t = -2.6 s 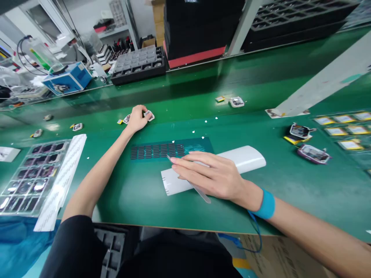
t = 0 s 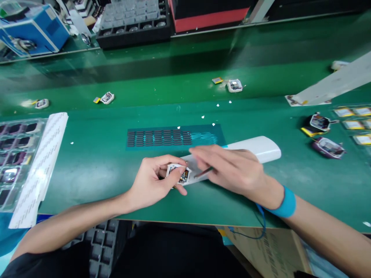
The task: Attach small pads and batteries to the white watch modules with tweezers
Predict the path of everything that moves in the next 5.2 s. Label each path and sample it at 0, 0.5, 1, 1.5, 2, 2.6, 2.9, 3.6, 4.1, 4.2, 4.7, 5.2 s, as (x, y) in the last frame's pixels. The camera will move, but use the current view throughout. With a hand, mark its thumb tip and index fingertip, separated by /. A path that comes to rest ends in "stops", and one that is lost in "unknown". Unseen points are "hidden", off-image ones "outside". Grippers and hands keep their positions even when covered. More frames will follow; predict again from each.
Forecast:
metal tweezers: (208, 171) (203, 176) (204, 180) (197, 188) (208, 161) (216, 159) (197, 156) (193, 154) (230, 136) (237, 137) (232, 144) (228, 144)
white watch module with battery: (179, 173) (178, 169) (178, 167) (178, 170) (183, 174) (160, 191) (161, 189) (161, 188) (169, 169) (180, 158) (187, 163) (187, 164)
left hand: (188, 171)/(187, 168) (184, 166)/(179, 161) (189, 166)/(178, 161) (184, 167)/(177, 166) (187, 175)/(181, 173) (161, 190)/(165, 189) (162, 187)/(165, 188) (162, 186)/(165, 184) (176, 167)/(176, 164) (187, 165)/(187, 152) (196, 176)/(196, 151) (196, 176)/(195, 151)
right hand: (206, 155)/(189, 151) (204, 164)/(187, 159) (205, 164)/(188, 161) (198, 171)/(180, 162) (182, 169)/(186, 173) (211, 144)/(196, 168) (187, 153)/(188, 172) (185, 152)/(194, 176) (226, 128)/(207, 145) (229, 131)/(211, 145) (218, 141)/(205, 153) (216, 141)/(206, 156)

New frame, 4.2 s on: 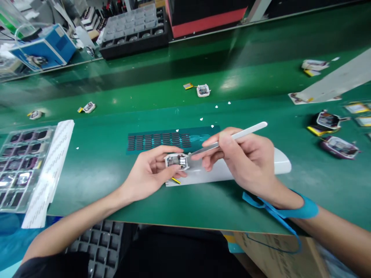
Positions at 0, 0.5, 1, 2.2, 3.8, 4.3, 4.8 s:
metal tweezers: (227, 140) (222, 146) (219, 147) (211, 128) (196, 180) (195, 185) (200, 179)
white watch module with battery: (176, 161) (184, 166) (183, 166) (180, 145) (156, 140) stops
left hand: (182, 168)/(183, 155) (191, 179)/(192, 153) (191, 179)/(191, 154) (176, 139)/(181, 139) (164, 139)/(152, 149) (165, 142)/(154, 151) (170, 142)/(159, 152)
right hand: (218, 134)/(204, 148) (208, 144)/(198, 156) (206, 144)/(199, 159) (198, 129)/(200, 141) (192, 174)/(177, 171) (193, 180)/(177, 173) unknown

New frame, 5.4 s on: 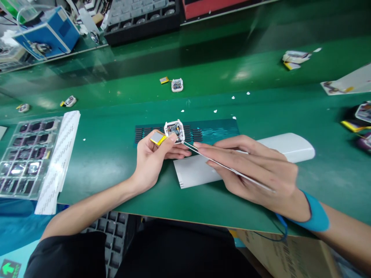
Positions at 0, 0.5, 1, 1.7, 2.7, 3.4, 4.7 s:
metal tweezers: (227, 168) (242, 157) (221, 166) (234, 165) (220, 184) (222, 177) (219, 193)
white watch module with battery: (174, 131) (178, 128) (142, 84) (118, 89) stops
white watch module with battery: (177, 85) (177, 85) (177, 85) (166, 85) (190, 159) (191, 166) (192, 165)
left hand: (186, 131)/(174, 142) (184, 130)/(174, 138) (139, 85)/(135, 85) (166, 85)/(159, 84) (190, 162)/(201, 151) (199, 163)/(196, 161) (198, 163)/(188, 159)
right hand: (210, 159)/(192, 152) (216, 150)/(201, 144) (210, 156)/(199, 153) (222, 154)/(203, 152) (202, 163)/(198, 160) (209, 158)/(199, 159) (213, 171)/(198, 158)

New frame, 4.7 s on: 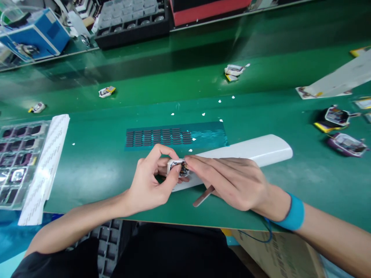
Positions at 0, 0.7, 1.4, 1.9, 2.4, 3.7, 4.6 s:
metal tweezers: (206, 195) (213, 191) (237, 170) (197, 163) (195, 157) (238, 151) (225, 127)
white watch module with battery: (179, 168) (181, 174) (162, 198) (162, 194) (164, 193) (184, 162) (176, 142)
white pad backing sheet: (232, 161) (232, 161) (232, 161) (232, 161) (223, 156) (220, 158) (220, 158)
left hand: (185, 166)/(177, 162) (183, 171)/(180, 170) (160, 194)/(171, 192) (158, 192)/(169, 187) (158, 191)/(171, 187) (192, 173)/(193, 151) (176, 139)/(182, 139)
right hand: (201, 173)/(186, 161) (194, 169)/(185, 165) (227, 138)/(195, 173) (181, 163)/(175, 168) (182, 159)/(176, 167) (213, 145)/(202, 157) (206, 127)/(201, 132)

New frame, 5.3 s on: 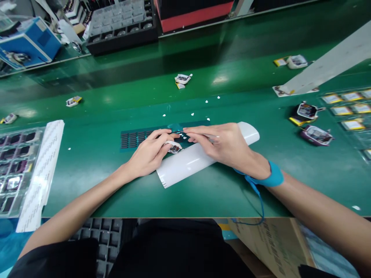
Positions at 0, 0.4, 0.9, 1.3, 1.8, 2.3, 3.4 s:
metal tweezers: (203, 135) (209, 132) (199, 158) (189, 175) (187, 179) (187, 179) (187, 169)
white watch module with battery: (173, 147) (176, 150) (155, 137) (151, 138) (153, 141) (154, 141) (155, 146)
left hand: (171, 144)/(176, 145) (172, 153)/(181, 154) (156, 133)/(155, 136) (158, 139)/(145, 147) (161, 140)/(147, 149) (165, 140)/(152, 145) (164, 144)/(150, 150)
right hand: (190, 134)/(182, 133) (196, 129)/(185, 123) (191, 153)/(178, 148) (180, 171)/(170, 168) (179, 176)/(168, 170) (179, 174)/(168, 171) (183, 168)/(168, 164)

